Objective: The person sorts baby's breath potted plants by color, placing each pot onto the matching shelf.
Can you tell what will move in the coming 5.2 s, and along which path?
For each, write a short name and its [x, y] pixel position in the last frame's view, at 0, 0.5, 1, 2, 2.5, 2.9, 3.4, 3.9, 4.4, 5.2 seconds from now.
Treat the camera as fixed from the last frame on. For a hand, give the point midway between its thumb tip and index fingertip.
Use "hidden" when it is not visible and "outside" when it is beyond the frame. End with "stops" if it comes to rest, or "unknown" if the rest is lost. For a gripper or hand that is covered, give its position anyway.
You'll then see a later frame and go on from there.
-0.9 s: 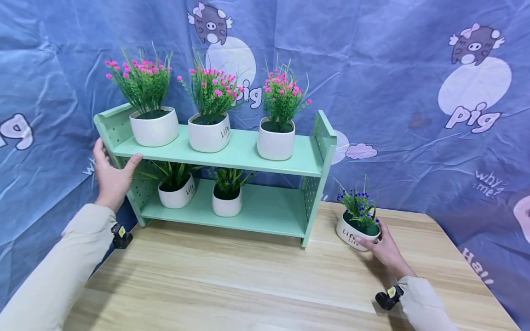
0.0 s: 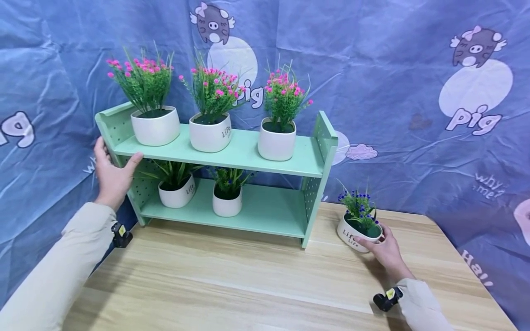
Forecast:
white pot with blue flowers: [359, 226] [364, 227] [351, 232] [316, 238] [289, 236] [282, 224] [276, 218] [277, 209] stops
right hand: [376, 232] [383, 234] [368, 239] [333, 244] [305, 240] [295, 230] [289, 222] [289, 211] [291, 212] [284, 229]

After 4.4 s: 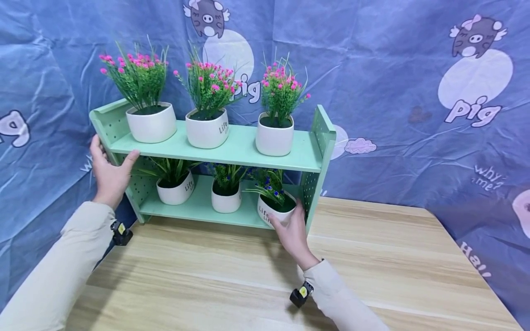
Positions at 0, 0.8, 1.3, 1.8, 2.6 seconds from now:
white pot with blue flowers: [276, 205] [275, 206] [276, 204] [276, 198] [275, 192]
right hand: [290, 208] [283, 224] [278, 224] [271, 216] [267, 209]

